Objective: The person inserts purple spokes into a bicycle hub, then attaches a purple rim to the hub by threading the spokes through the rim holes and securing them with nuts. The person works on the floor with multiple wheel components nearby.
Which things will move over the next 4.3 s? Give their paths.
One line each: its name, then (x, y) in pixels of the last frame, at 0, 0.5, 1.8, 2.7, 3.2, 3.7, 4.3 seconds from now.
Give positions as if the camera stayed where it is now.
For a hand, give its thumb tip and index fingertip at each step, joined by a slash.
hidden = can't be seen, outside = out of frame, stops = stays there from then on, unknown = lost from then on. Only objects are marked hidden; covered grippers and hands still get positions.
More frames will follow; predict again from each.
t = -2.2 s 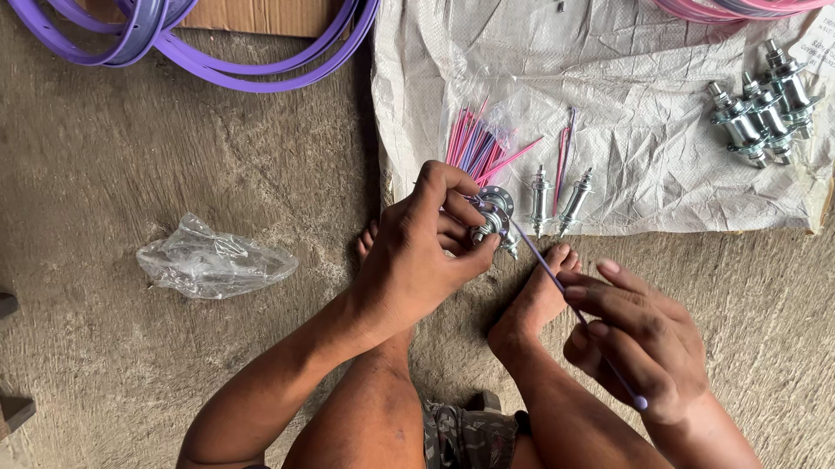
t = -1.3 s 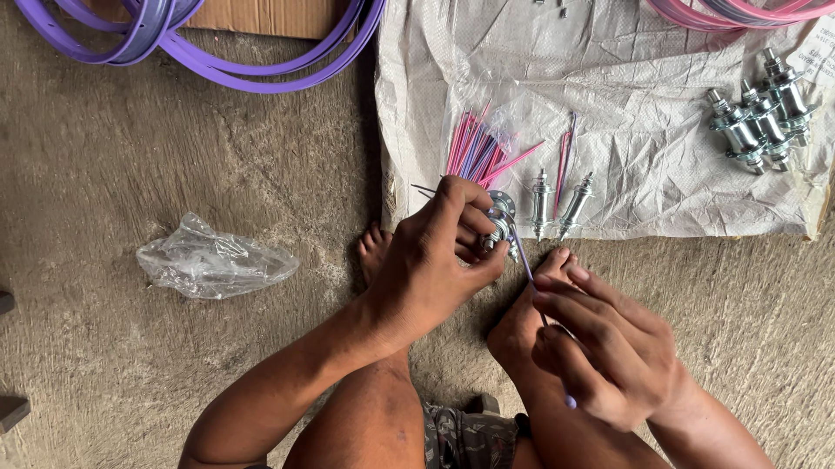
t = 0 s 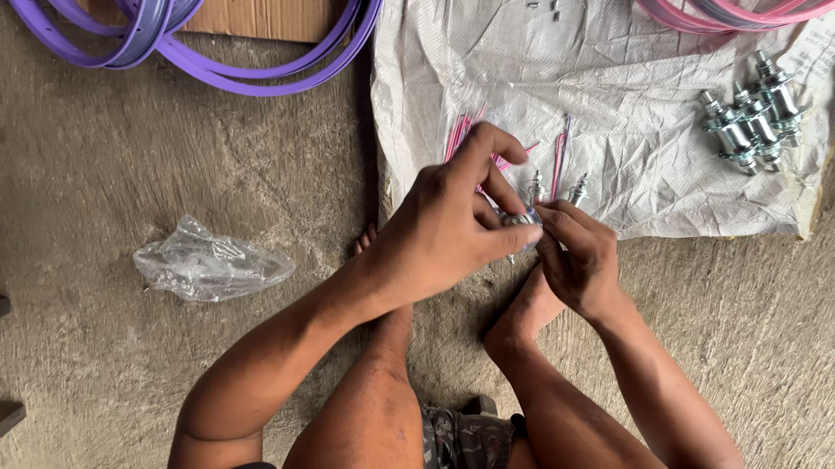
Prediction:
silver bicycle hub: (522, 224) (546, 279) (494, 269) (535, 268) (524, 233) (497, 266) (512, 242)
left hand: (531, 230)/(515, 160) (539, 339)/(547, 230) (472, 239)/(470, 296) (488, 308)/(527, 229) (461, 266)/(460, 231) (497, 194)/(564, 190) (481, 242)/(486, 188)
right hand: (533, 229)/(529, 209) (543, 264)/(544, 238) (532, 274)/(519, 254) (528, 292)/(552, 269) (517, 260)/(528, 230) (514, 325)/(491, 289) (540, 284)/(517, 262)

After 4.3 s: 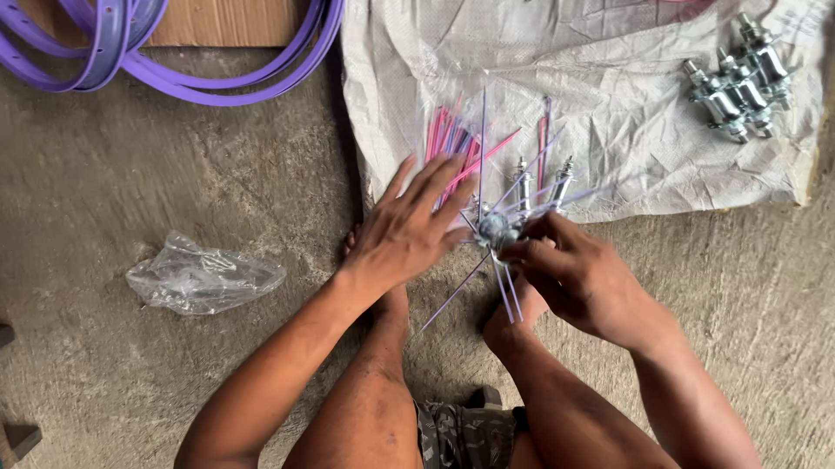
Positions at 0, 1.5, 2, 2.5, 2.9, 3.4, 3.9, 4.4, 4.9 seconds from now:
silver bicycle hub: (497, 233) (473, 261) (417, 238) (403, 237) (380, 232) (369, 221) (448, 240) (487, 247) (490, 254)
pair of purple spokes: hidden hidden hidden hidden hidden (499, 131) (624, 186) (635, 305) (618, 279)
left hand: (469, 234)/(469, 180) (477, 282)/(477, 238) (427, 258)/(425, 213) (409, 257)/(411, 215) (391, 253)/(386, 208) (381, 239)/(371, 197) (452, 261)/(459, 217) (490, 274)/(498, 223) (494, 282)/(502, 227)
right hand: (529, 273)/(504, 253) (470, 290)/(484, 268) (460, 153)/(460, 144) (468, 145)/(458, 143) (488, 174)/(473, 158) (514, 151)/(512, 141) (634, 202)/(624, 191) (678, 341)/(737, 328) (645, 291)/(637, 272)

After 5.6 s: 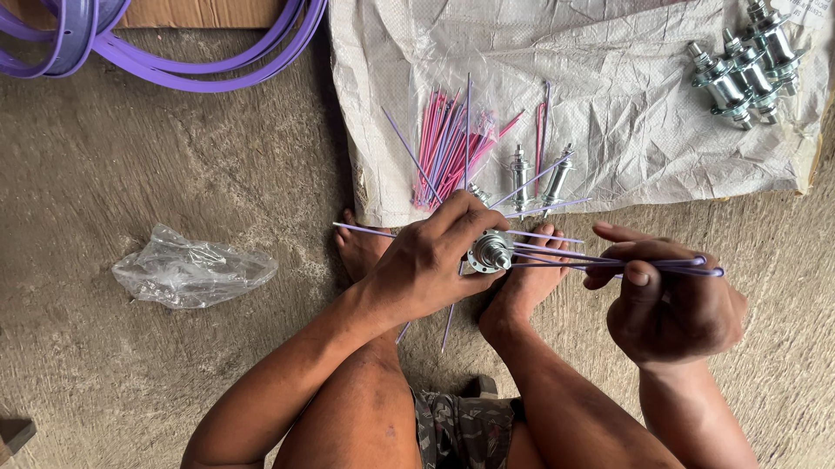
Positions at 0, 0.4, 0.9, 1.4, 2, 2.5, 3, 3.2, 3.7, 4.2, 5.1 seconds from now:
silver bicycle hub: (489, 251) (486, 248) (495, 256) (494, 252) (494, 254) (481, 245) (434, 251) (417, 250) (399, 251) (414, 242) (421, 247)
pair of purple spokes: (613, 263) (602, 277) (616, 263) (574, 294) (516, 265) hidden hidden hidden hidden hidden hidden
pair of purple spokes: (547, 119) (547, 119) (547, 119) (547, 119) (547, 119) (547, 119) (540, 120) (556, 129) (491, 126) (501, 237) (437, 258)
left hand: (500, 277)/(498, 226) (499, 274)/(497, 222) (507, 279)/(501, 227) (504, 280)/(504, 224) (505, 280)/(504, 226) (476, 266)/(483, 220) (437, 272)/(440, 227) (424, 272)/(425, 227) (409, 271)/(401, 225) (426, 267)/(416, 218) (438, 272)/(425, 221)
right hand: (637, 262)/(640, 242) (624, 284)/(634, 260) (643, 254)/(649, 243) (543, 294)/(561, 278) (527, 307)/(523, 269) (599, 155)/(595, 140) (534, 119)/(543, 120) (545, 111)/(555, 110) (470, 135)/(467, 129) (539, 250)/(542, 244) (453, 275)/(450, 244)

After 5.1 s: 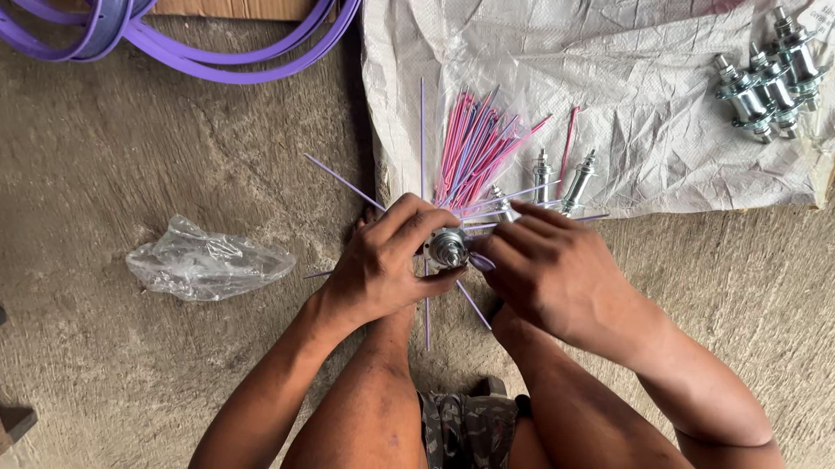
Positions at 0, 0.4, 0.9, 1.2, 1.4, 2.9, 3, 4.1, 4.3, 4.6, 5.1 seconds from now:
silver bicycle hub: (447, 248) (453, 247) (376, 224) (368, 231) (380, 232) (421, 217) (428, 216) (524, 252) (528, 259) (534, 269) (534, 270)
pair of purple spokes: (480, 261) (465, 241) hidden hidden hidden hidden hidden hidden hidden hidden hidden
bunch of three purple spokes: hidden hidden hidden (482, 125) (476, 128) (584, 184) (589, 188) (666, 303) (668, 297) (673, 309) (682, 323)
left hand: (463, 273)/(453, 222) (464, 273)/(457, 221) (399, 242)/(378, 195) (395, 237)/(366, 202) (402, 238)/(376, 205) (439, 234)/(427, 188) (443, 234)/(434, 187) (508, 279)/(538, 207) (512, 282)/(545, 208) (514, 291)/(553, 215) (521, 294)/(549, 219)
right hand: (481, 277)/(480, 246) (492, 256)/(484, 227) (496, 164)/(491, 158) (479, 137)/(480, 131) (475, 141)/(466, 128) (586, 206)/(575, 205) (594, 212)/(583, 211) (674, 311)/(647, 298) (673, 312)/(651, 302) (685, 320)/(654, 321) (701, 333)/(660, 323)

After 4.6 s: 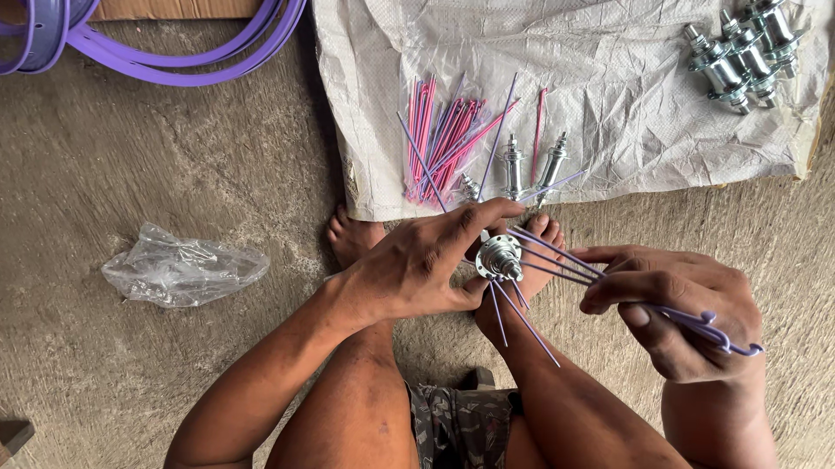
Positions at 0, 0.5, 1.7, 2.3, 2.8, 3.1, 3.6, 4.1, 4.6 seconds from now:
bunch of three purple spokes: (633, 292) (641, 306) (615, 311) (609, 296) (601, 324) (600, 333) (599, 336) (601, 336) (599, 321)
left hand: (483, 282)/(511, 202) (489, 284)/(507, 206) (487, 283)/(499, 211) (486, 282)/(503, 218) (499, 300)/(508, 217) (506, 305)/(513, 245) (488, 295)/(505, 242) (499, 301)/(514, 246) (490, 296)/(513, 240)
right hand: (642, 303)/(616, 305) (657, 316)/(621, 307) (632, 329)/(592, 309) (616, 314)/(581, 303) (604, 336)/(575, 318) (602, 358)/(569, 324) (606, 379)/(569, 327) (617, 375)/(572, 329) (561, 323)/(555, 304)

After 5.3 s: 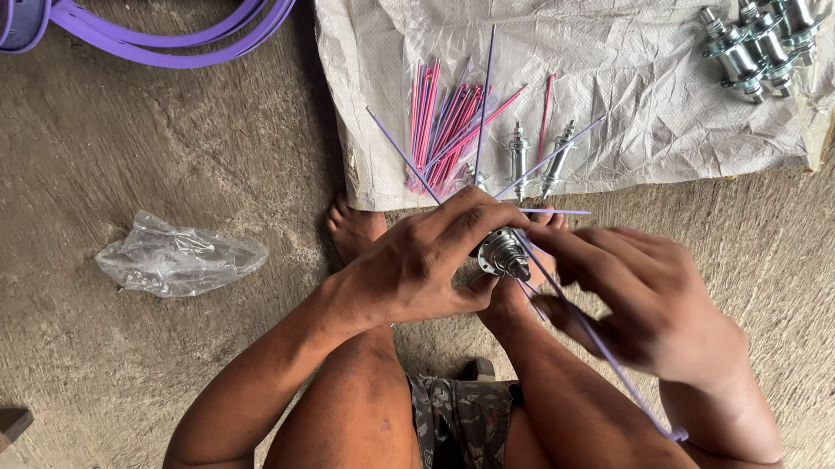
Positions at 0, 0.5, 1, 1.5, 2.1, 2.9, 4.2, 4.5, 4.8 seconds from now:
silver bicycle hub: (502, 253) (502, 248) (494, 255) (483, 255) (439, 227) (361, 214) (404, 231) (373, 226) (397, 207)
bunch of three purple spokes: (590, 332) (577, 328) (511, 296) (503, 249) hidden hidden hidden hidden hidden
small bunch of purple spokes: hidden hidden hidden hidden hidden (453, 119) (512, 174) (494, 180) (525, 175)
left hand: (511, 284)/(525, 217) (506, 277)/(514, 211) (494, 282)/(506, 223) (486, 282)/(493, 224) (437, 230)/(442, 191) (375, 234)/(351, 178) (400, 246)/(394, 228) (371, 242)/(363, 218) (388, 221)/(381, 201)
right hand: (535, 302)/(542, 231) (529, 281)/(539, 254) (559, 320)/(600, 269) (505, 301)/(518, 271) (547, 130)/(552, 112) (430, 99)/(435, 114) (537, 167)/(540, 174) (508, 186)/(506, 182) (528, 195)/(529, 190)

